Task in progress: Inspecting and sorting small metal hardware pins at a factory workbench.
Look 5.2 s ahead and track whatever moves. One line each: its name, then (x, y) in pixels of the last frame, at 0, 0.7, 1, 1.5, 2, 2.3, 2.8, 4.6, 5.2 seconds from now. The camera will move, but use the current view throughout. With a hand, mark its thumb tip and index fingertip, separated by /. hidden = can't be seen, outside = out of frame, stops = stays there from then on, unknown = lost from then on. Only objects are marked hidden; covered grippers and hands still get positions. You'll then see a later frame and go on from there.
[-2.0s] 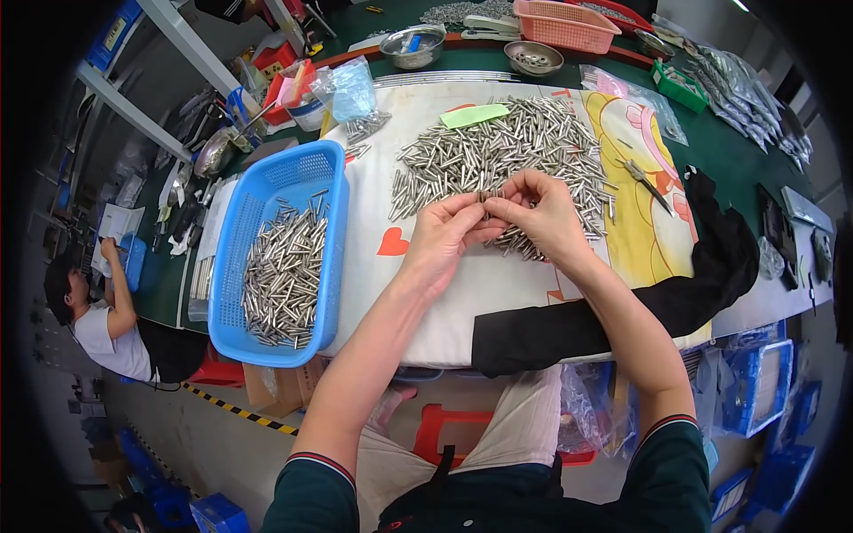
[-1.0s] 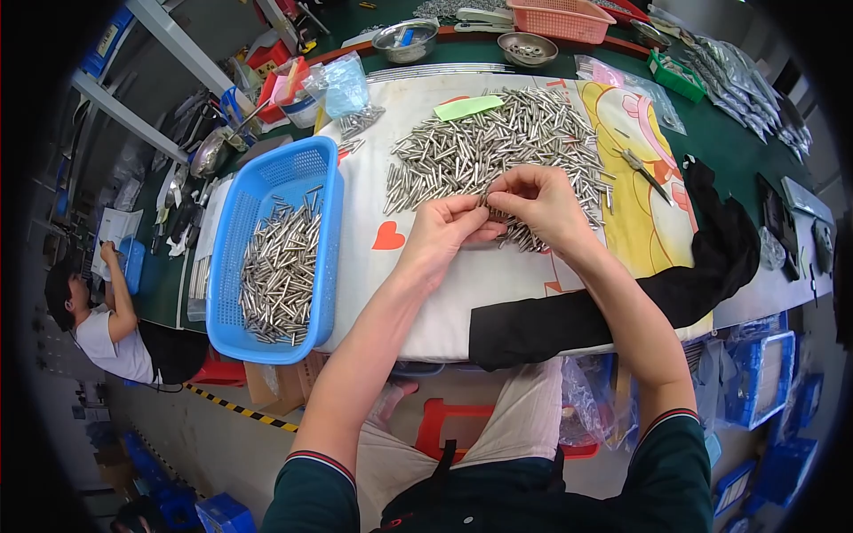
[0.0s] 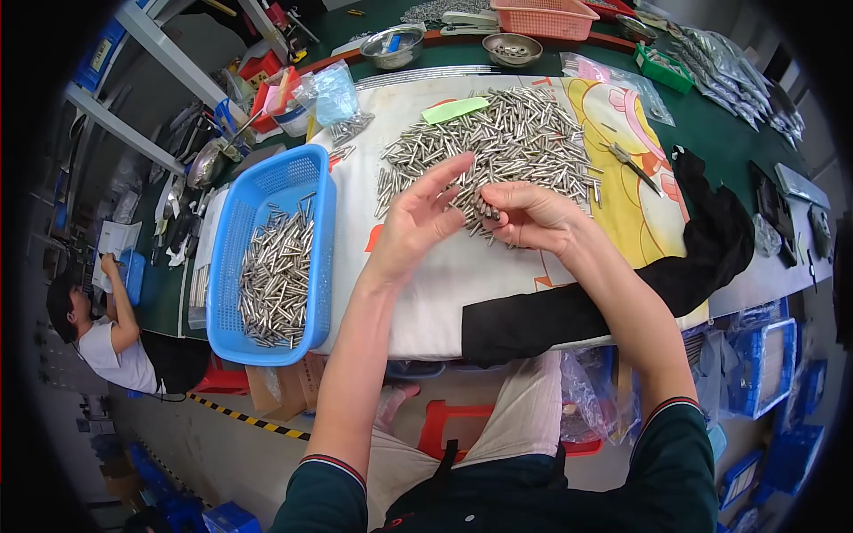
bunch of small metal pins: (486, 208) (464, 234) (458, 206) (474, 233) (460, 219) (451, 211) (461, 211) (452, 198) (454, 200)
left hand: (456, 197)/(465, 171) (476, 250)/(493, 235) (473, 217)/(488, 211) (476, 218)/(491, 238) (451, 215)/(464, 211) (439, 191)/(464, 197) (451, 194)/(471, 196) (460, 196)/(476, 205) (461, 200)/(478, 208)
right hand: (481, 189)/(475, 196) (463, 223)/(460, 220) (467, 200)/(461, 215) (509, 199)/(477, 187) (456, 249)/(436, 233) (462, 220)/(465, 199) (467, 216)/(471, 202) (475, 204)/(478, 198) (476, 206)/(468, 195)

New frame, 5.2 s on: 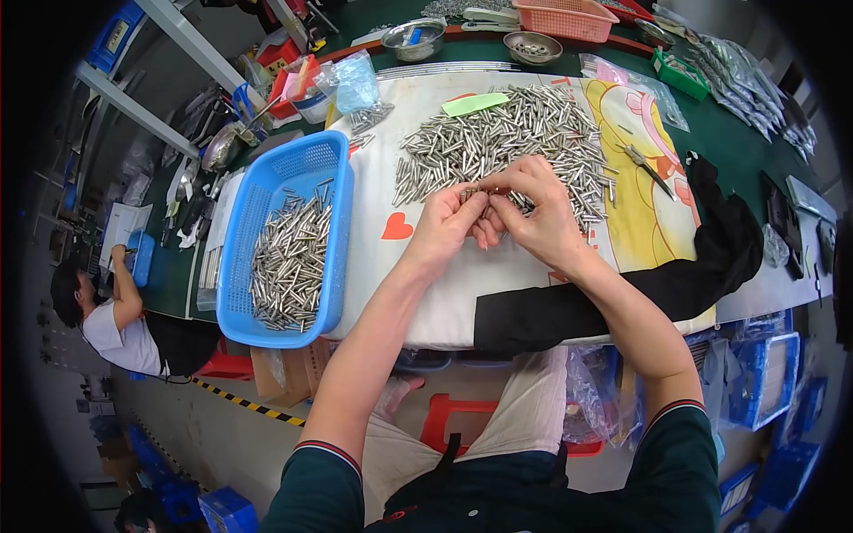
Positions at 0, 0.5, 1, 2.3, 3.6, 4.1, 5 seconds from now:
left hand: (480, 192)/(496, 201) (479, 191)/(495, 208) (480, 189)/(494, 188) (364, 242)/(365, 225) (416, 260)/(415, 255) (421, 246)/(417, 238) (432, 233)/(430, 234)
right hand: (495, 199)/(487, 188) (493, 198)/(489, 186) (489, 193)/(499, 180) (490, 195)/(490, 193) (455, 268)/(455, 253) (465, 266)/(462, 261) (480, 226)/(478, 218)

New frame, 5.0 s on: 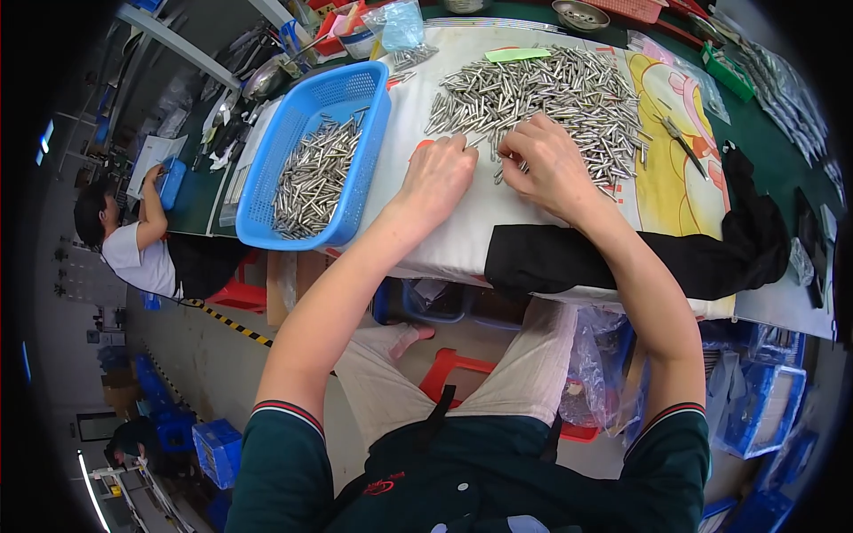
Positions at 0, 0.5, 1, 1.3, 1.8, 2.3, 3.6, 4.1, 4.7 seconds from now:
left hand: (460, 165)/(458, 166) (417, 189)/(415, 185) (415, 215)/(416, 211) (420, 212)/(423, 203) (421, 216)/(423, 210) (423, 213)/(427, 206) (491, 110)/(496, 99) (490, 115)/(497, 100) (492, 115)/(500, 106)
right hand: (508, 161)/(507, 153) (460, 175)/(463, 171) (470, 178)/(474, 175) (476, 140)/(482, 137) (497, 130)/(505, 125) (494, 148)/(492, 144) (511, 113)/(504, 97) (506, 120)/(502, 100) (505, 119)/(510, 116)

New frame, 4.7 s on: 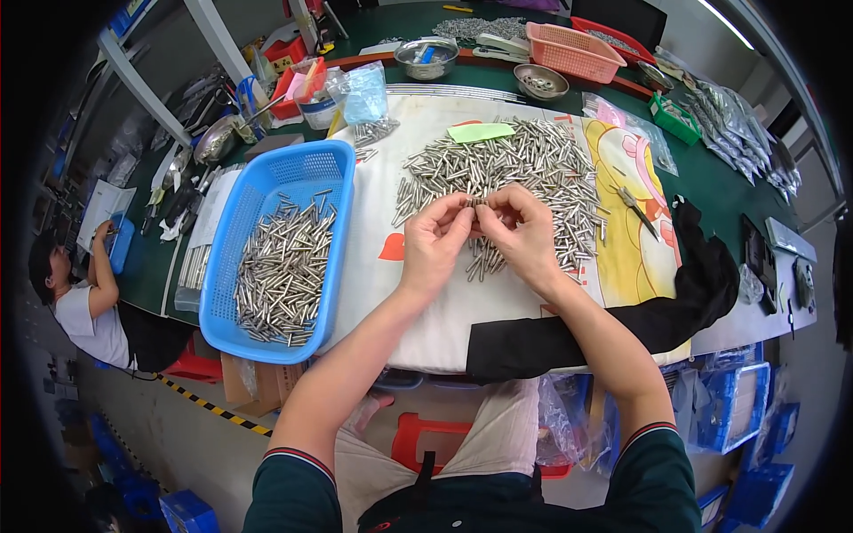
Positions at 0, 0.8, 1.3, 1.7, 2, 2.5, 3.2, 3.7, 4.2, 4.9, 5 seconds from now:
bunch of small metal pins: (476, 203) (472, 212) (472, 213) (472, 215) (478, 210) (474, 213) (478, 222) (482, 236) (484, 258) (500, 218) (505, 222)
left hand: (466, 210)/(472, 199) (461, 208)/(477, 210) (460, 209)/(478, 213) (461, 209)/(482, 210) (471, 217)/(482, 208) (474, 219)/(481, 210) (478, 228)/(485, 218) (476, 233)/(478, 213) (476, 252)/(487, 228) (454, 216)/(450, 178) (467, 227)/(461, 174)
right hand: (478, 213)/(482, 209) (476, 213)/(484, 220) (475, 215)/(485, 219) (477, 214)/(487, 218) (478, 213)/(488, 215) (480, 215)/(489, 213) (479, 223)/(481, 216) (472, 223)/(470, 227) (462, 234)/(459, 242) (485, 199)/(463, 195) (483, 204)/(462, 201)

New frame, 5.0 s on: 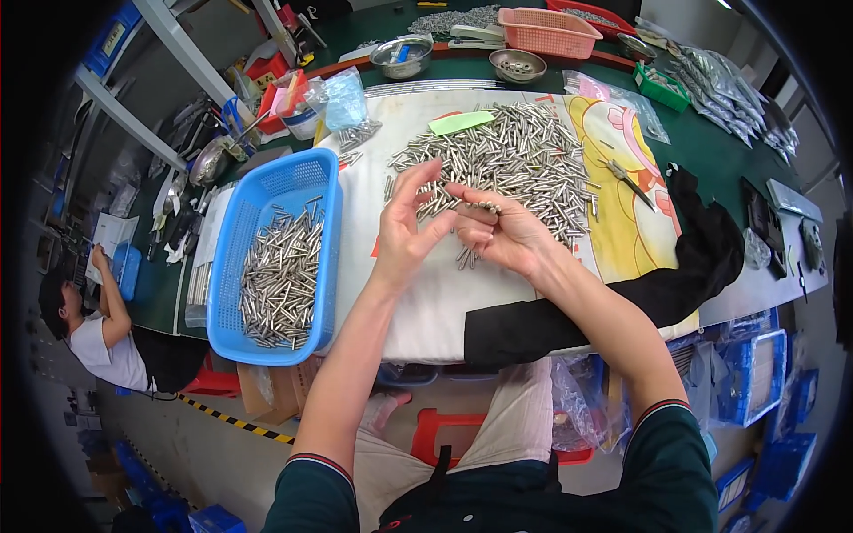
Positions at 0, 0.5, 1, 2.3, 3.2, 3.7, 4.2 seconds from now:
bunch of small metal pins: (486, 207) (477, 217) (477, 219) (474, 222) (281, 210) hidden hidden
left hand: (447, 215)/(436, 165) (466, 229)/(480, 209) (467, 231)/(479, 209) (455, 230)/(472, 191) (354, 186)/(351, 172) (430, 236)/(431, 226) (424, 238)/(426, 230)
right hand: (461, 190)/(442, 191) (462, 206)/(463, 214) (461, 212)/(464, 216) (460, 198)/(449, 197) (256, 178)/(268, 173) (476, 195)/(472, 188) (469, 260)/(479, 252)

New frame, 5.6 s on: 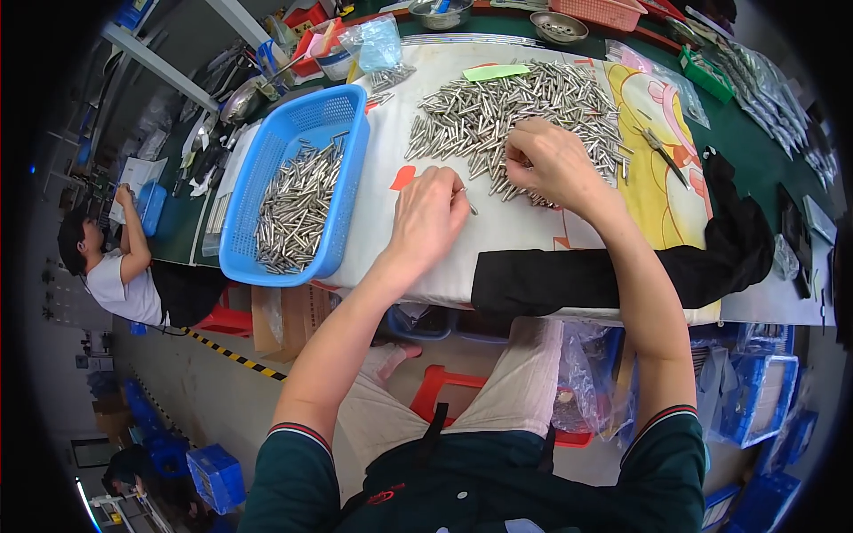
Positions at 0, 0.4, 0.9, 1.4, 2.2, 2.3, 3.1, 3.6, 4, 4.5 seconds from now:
bunch of small metal pins: hidden hidden hidden hidden hidden (482, 134) (499, 131) (502, 130) (481, 133) (453, 125)
single small metal pin: hidden hidden hidden hidden hidden hidden hidden hidden (479, 100) (427, 60)
left hand: (451, 193)/(447, 190) (458, 203)/(456, 202) (445, 200)/(448, 195) (440, 193)/(444, 188) (449, 159)/(452, 151) (468, 138)/(471, 129) (487, 135)/(492, 123) (491, 134)/(499, 130) (473, 129)/(482, 130) (443, 119)/(451, 119)
right hand: (510, 162)/(516, 156) (498, 185)/(503, 180) (481, 188)/(481, 184) (485, 192)/(489, 186) (482, 189)/(484, 186) (494, 153)/(497, 147) (501, 140)/(502, 128) (505, 138)/(510, 136) (477, 100)/(486, 110) (428, 68)/(432, 66)

